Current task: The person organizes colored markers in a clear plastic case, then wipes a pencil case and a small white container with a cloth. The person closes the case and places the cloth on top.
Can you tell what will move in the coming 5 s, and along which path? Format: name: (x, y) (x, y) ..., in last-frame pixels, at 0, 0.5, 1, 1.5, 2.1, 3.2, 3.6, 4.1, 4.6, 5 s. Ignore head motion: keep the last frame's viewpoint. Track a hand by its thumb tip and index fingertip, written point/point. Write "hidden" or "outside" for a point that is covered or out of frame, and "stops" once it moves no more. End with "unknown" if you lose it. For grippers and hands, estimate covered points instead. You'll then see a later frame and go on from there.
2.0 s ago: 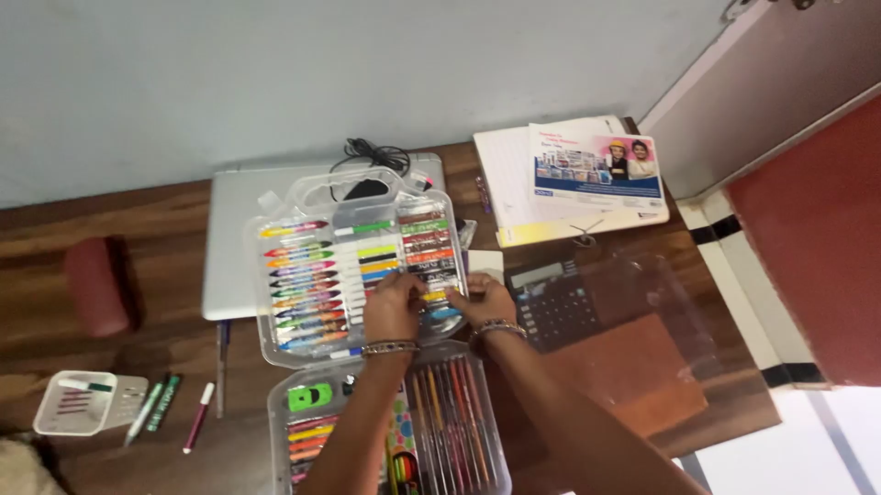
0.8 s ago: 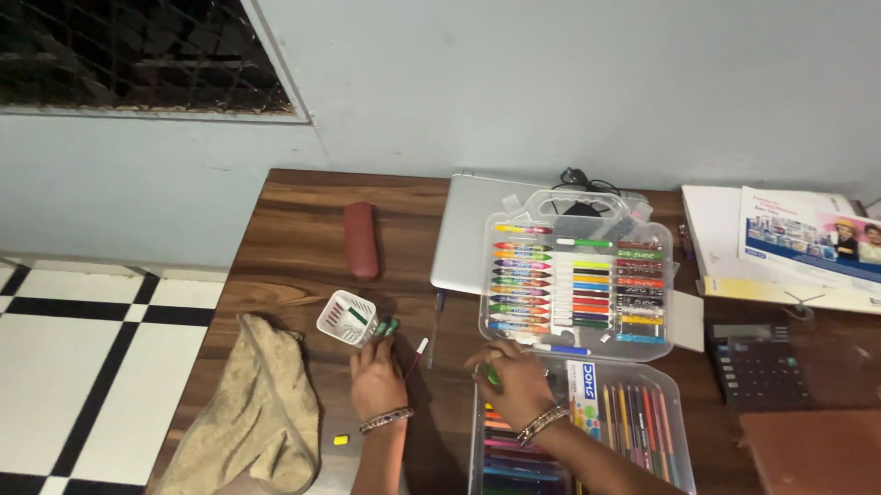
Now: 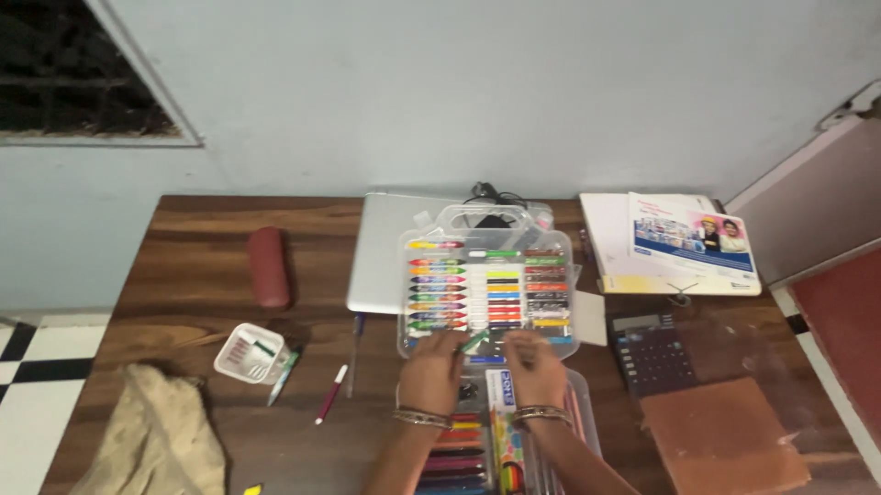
dark green oil pastel: (475, 340) (547, 340) (561, 332) hidden hidden (524, 344) stops
blue marker with white cap: (485, 360) (485, 360) (485, 360) (485, 360) (485, 360) (462, 366) (445, 364) (484, 291) (485, 273) (486, 278)
left hand: (460, 357)/(465, 341) (532, 338)/(544, 332) (541, 334)/(547, 336) (541, 339)/(539, 286) (472, 348)/(458, 298) (383, 393)/(392, 379) (435, 368)/(439, 346) (465, 294)/(464, 285) (463, 274)/(467, 274) (465, 294)/(467, 276)
right hand: (506, 342)/(514, 336) (550, 343)/(565, 332) (550, 340)/(560, 334) (557, 328)/(582, 295) (517, 342)/(527, 291) (466, 379)/(463, 356) (459, 369)/(459, 359) (497, 301)/(494, 292) (498, 276)/(498, 274) (508, 292)/(496, 272)

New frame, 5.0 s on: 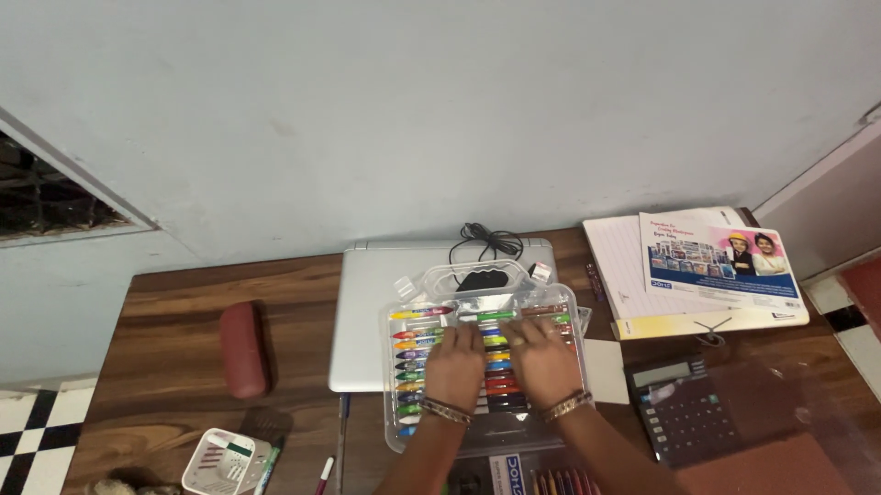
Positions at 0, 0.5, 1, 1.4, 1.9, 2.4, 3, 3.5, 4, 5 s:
maroon marker with white cap: (322, 480) (322, 480) (322, 480) (326, 478) (343, 475) (475, 351) (493, 321) (498, 313) stops
green and white double-ended crayon: (266, 472) (266, 472) (266, 472) (266, 472) (266, 472) (266, 472) (266, 472) (266, 472) (266, 472) (345, 444)
left hand: (471, 349)/(470, 328) (482, 361)/(476, 330) (457, 393)/(466, 371) (318, 494)/(321, 454) (356, 489)/(332, 457) (448, 360)/(443, 354) (471, 323)/(468, 320) (459, 345)/(467, 331) (413, 483)/(416, 446) (337, 464)/(333, 440)
right hand: (518, 345)/(502, 322) (509, 365)/(504, 327) (505, 373)/(506, 346) (400, 479)/(392, 454) outside/(354, 478) (490, 358)/(491, 350) (510, 322)/(509, 317) (518, 352)/(506, 320) (462, 451)/(454, 393) (383, 450)/(384, 407)

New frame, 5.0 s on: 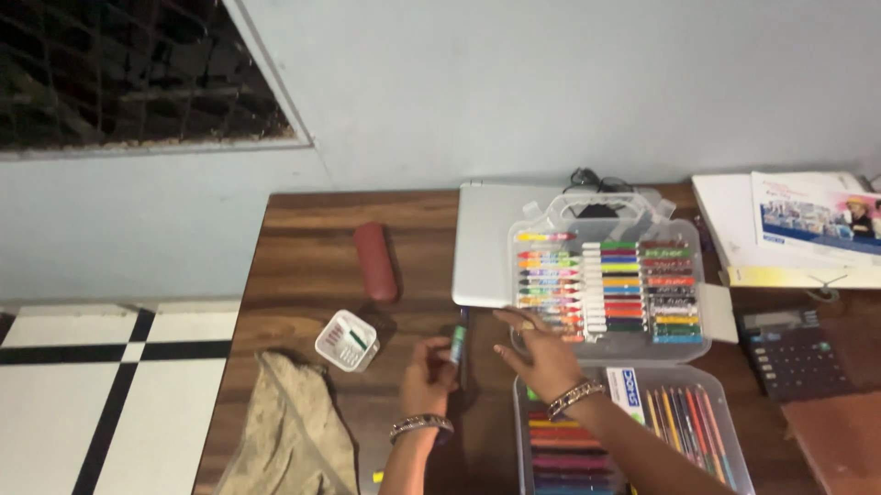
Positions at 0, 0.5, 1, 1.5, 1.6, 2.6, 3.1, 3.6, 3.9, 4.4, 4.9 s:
green and white double-ended crayon: (456, 346) (539, 276) (543, 238) stops
left hand: (449, 363)/(446, 342) (517, 283)/(517, 271) (517, 240)/(523, 234) (524, 237)/(525, 234) (523, 237)/(523, 235) (535, 301)/(532, 253) (518, 326)/(523, 282) (520, 339)/(513, 291) (567, 338)/(539, 288) (586, 346)/(564, 295) (647, 326)/(632, 278)
right hand: (499, 348)/(500, 313) (564, 274)/(563, 266) (562, 243)/(563, 237) (565, 238)/(564, 233) (567, 236)/(562, 231) (646, 303)/(651, 279) (666, 339)/(700, 314) (666, 333)/(682, 321) (672, 325)/(685, 303) (713, 221)/(717, 204) (701, 242)/(688, 205)

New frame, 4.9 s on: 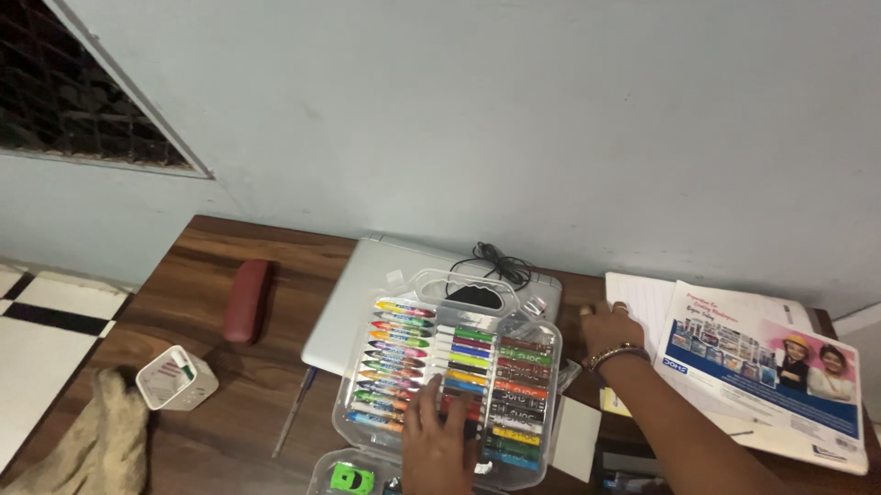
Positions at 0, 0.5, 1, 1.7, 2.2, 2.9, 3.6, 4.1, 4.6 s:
dark purple oil pastel: (570, 333) (532, 334) (534, 336) (533, 341) (528, 338) (531, 350) stops
left hand: (473, 446)/(469, 389) (507, 364)/(501, 343) (513, 334)/(512, 326) (511, 339)/(513, 333) (498, 344)/(496, 335) (428, 425)/(430, 381) outside/(387, 460) outside outside
right hand: (590, 360)/(588, 314) (541, 338)/(552, 330) (540, 346)/(564, 328) (539, 343)/(546, 330) (547, 341)/(549, 334) (535, 351)/(558, 336) (440, 480)/(451, 410) outside/(377, 453) outside/(333, 466)

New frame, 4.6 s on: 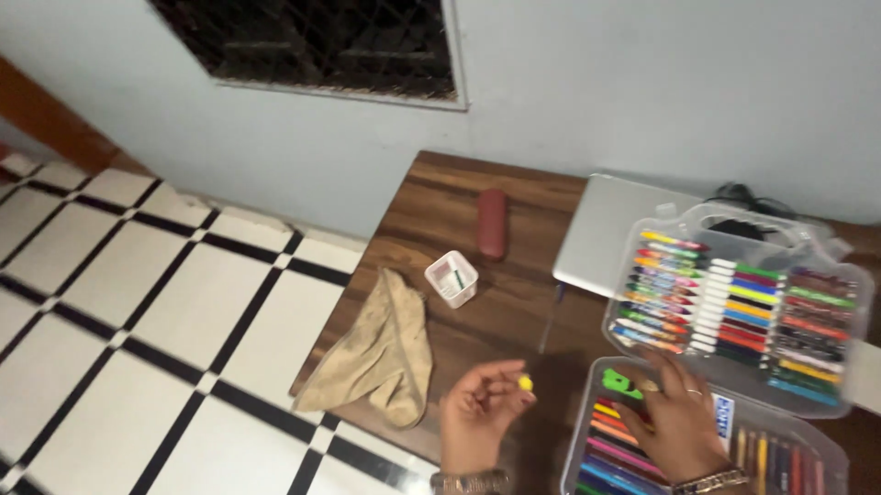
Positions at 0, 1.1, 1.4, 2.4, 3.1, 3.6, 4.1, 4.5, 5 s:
small yellow pastel fragment: (524, 384) (879, 418) (845, 387) hidden hidden (875, 397) outside (758, 393) (663, 404)
yellow oil pastel: (808, 370) (808, 370) (806, 370) (799, 370) (808, 375) (848, 372) (869, 349) (739, 370) (667, 385)
left hand: (525, 400)/(518, 370) (848, 411)/(840, 396) (815, 380)/(816, 375) (807, 387)/(769, 368) (812, 389)/(773, 369) outside/(856, 364) (872, 364)/(855, 334) (747, 409)/(726, 381) (643, 425)/(641, 400)
right hand: (620, 410)/(623, 363) (877, 427)/outside (864, 397)/(868, 377) (868, 388)/(858, 373) (873, 385)/(870, 352) (880, 380)/(872, 361) outside/(880, 318) (788, 372)/(756, 342) (683, 406)/(658, 379)

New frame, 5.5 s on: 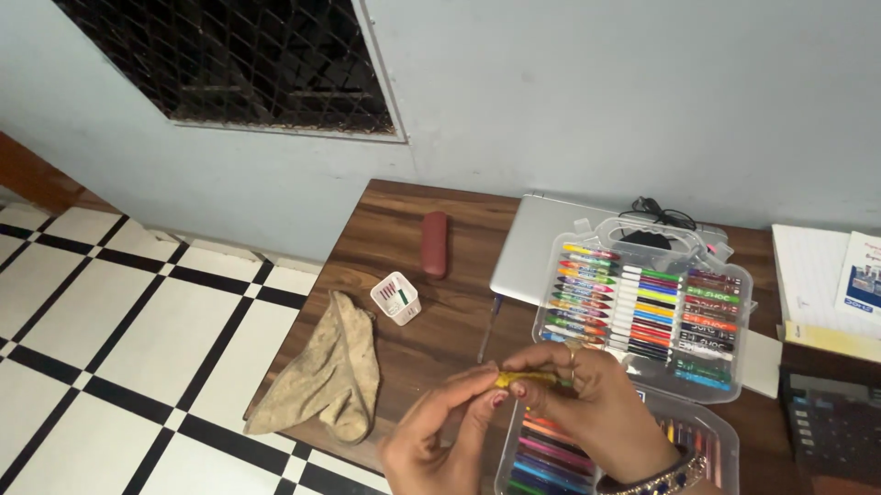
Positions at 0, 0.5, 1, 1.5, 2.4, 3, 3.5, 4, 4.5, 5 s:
small yellow pastel fragment: (502, 380) (474, 374) (468, 374) (461, 375) (472, 381) (479, 375) (469, 383) (476, 381) (487, 379) (451, 367)
yellow oil pastel: (531, 378) (510, 371) (518, 371) (490, 382) hidden hidden hidden (502, 401) (521, 418) (526, 392)
left hand: (494, 395)/(490, 371) (465, 383)/(461, 355) (465, 390)/(463, 366) (454, 387)/(452, 357) (464, 388)/(464, 363) (482, 391)/(467, 356) (461, 394)/(458, 362) (472, 397)/(467, 357) (487, 398)/(482, 367) (451, 382)/(435, 349)
right hand: (516, 388)/(507, 369) (484, 376)/(476, 377) (485, 375)/(475, 383) (501, 370)/(483, 392) (493, 385)/(486, 403) (496, 369)/(499, 403) (483, 374)/(475, 401) (499, 364)/(490, 407) (517, 397)/(484, 399) (539, 368)/(494, 356)

